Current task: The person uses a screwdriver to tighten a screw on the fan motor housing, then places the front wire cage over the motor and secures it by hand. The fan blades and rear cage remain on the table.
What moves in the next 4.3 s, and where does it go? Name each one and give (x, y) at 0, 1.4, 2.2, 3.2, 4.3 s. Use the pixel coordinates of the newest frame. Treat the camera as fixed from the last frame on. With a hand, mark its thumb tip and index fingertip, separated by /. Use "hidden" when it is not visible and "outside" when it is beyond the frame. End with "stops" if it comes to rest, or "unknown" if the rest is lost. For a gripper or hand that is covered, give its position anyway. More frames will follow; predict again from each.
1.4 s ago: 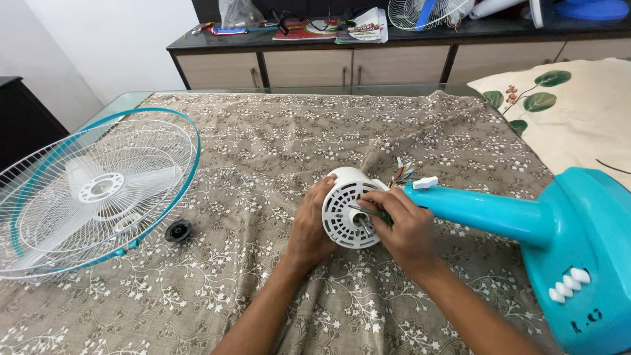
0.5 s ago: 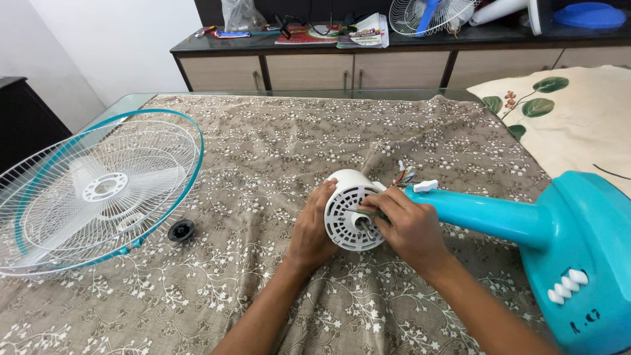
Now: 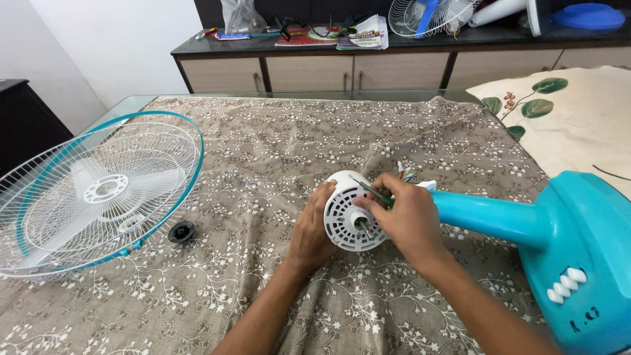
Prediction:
green-handled screwdriver: (375, 193) (376, 206) (375, 227) (369, 202) (361, 223)
right hand: (353, 203)/(372, 196) (371, 210)/(374, 191) (371, 222)/(363, 209) (362, 209)/(366, 198) (366, 220)/(365, 204)

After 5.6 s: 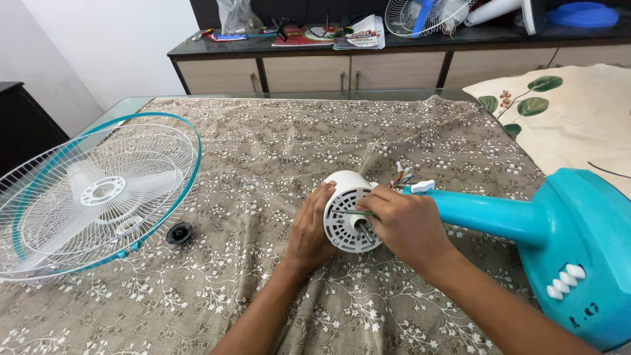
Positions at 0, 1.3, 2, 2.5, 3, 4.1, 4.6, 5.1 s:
green-handled screwdriver: (357, 212) (379, 218) (376, 216) (370, 216) (366, 215) hidden hidden hidden
right hand: (366, 218)/(362, 208) (381, 227)/(387, 218) (381, 228)/(383, 214) (390, 232)/(387, 228) (367, 223)/(378, 210) (377, 224)/(379, 226) (380, 222)/(381, 209) (366, 218)/(380, 211)

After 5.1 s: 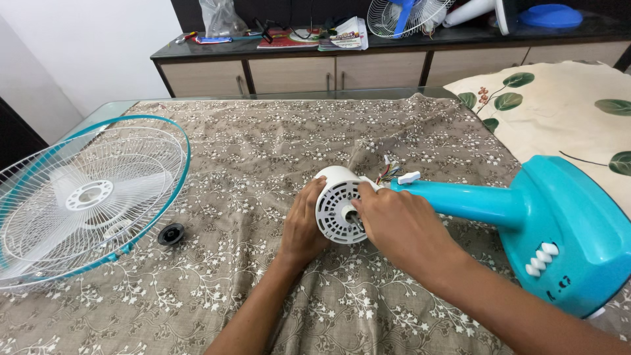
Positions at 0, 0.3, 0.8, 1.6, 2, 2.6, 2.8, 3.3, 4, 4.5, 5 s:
green-handled screwdriver: hidden hidden hidden (362, 204) (365, 204) hidden hidden hidden hidden hidden (439, 194)
right hand: (359, 207)/(372, 200) (392, 218)/(375, 202) (358, 209)/(376, 216) (364, 216)/(380, 219) (375, 215)/(375, 197) (356, 213)/(377, 219) (360, 217)/(377, 217) (380, 225)/(372, 216) (386, 220)/(371, 208) (352, 218)/(369, 218) (430, 198)/(448, 198)

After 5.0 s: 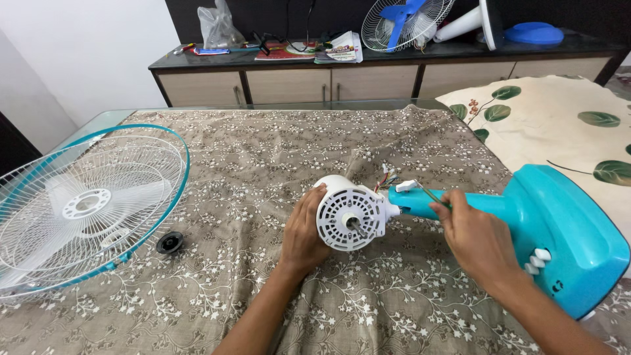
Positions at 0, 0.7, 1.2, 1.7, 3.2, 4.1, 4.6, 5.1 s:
green-handled screwdriver: (438, 200) (426, 198) (414, 178) (413, 175) (407, 250) (414, 240) stops
teal table fan body with white motor housing: (461, 208) (454, 200) (450, 191) (451, 189) (466, 192) stops
left hand: (349, 234)/(321, 190) (346, 240)/(322, 190) (345, 227)/(310, 182) (346, 233)/(313, 180) (351, 230)/(313, 180) (350, 236)/(308, 184) (351, 236)/(314, 185) (354, 235)/(313, 186)
right hand: (430, 204)/(447, 204) (425, 214)/(439, 193) (423, 217)/(420, 183) (416, 219)/(408, 174) (403, 243)/(413, 239) (424, 210)/(425, 178) (419, 211)/(415, 178) (421, 209)/(432, 168)

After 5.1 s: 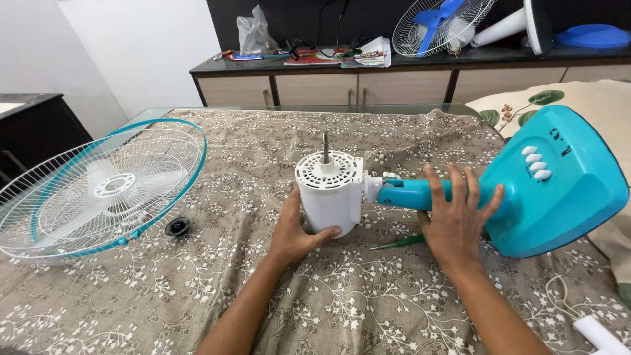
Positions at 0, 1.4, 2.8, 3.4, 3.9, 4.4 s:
white wire fan cage with center mounting ring: (114, 184) (114, 184) (109, 180) (132, 136) (227, 117) (317, 130)
left hand: (342, 234)/(307, 181) (281, 201)/(267, 180) (101, 203)/(86, 223) (114, 208)/(115, 211) (141, 225)/(160, 208) (170, 192)/(201, 188)
right hand: (419, 213)/(428, 169) (329, 237)/(325, 217) (270, 244)/(276, 237) (266, 245)/(275, 240) (333, 158)/(331, 130) (476, 156)/(434, 124)

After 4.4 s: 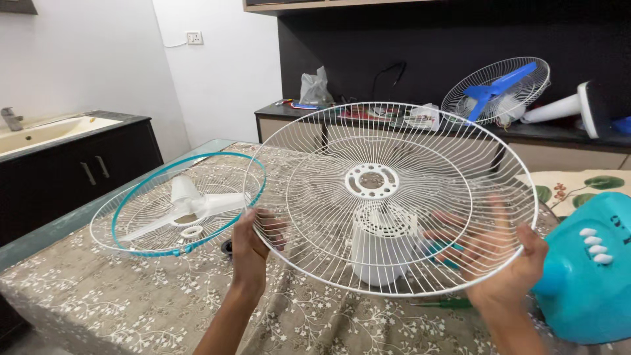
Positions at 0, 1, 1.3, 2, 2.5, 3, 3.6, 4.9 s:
white wire fan cage with center mounting ring: (372, 180) (377, 210) (383, 214) (387, 215) (384, 215) stops
left hand: (248, 213)/(269, 214) (262, 220)/(307, 202) (255, 227)/(318, 214) (270, 229)/(317, 208) (266, 235)/(315, 213) (269, 230)/(313, 213) (266, 227)/(310, 211) (270, 224)/(309, 206)
right hand: (526, 227)/(485, 192) (526, 274)/(485, 235) (559, 273)/(487, 238) (565, 271)/(488, 237) (554, 261)/(486, 234) (529, 254)/(494, 231) (543, 264)/(505, 231) (536, 274)/(508, 239)

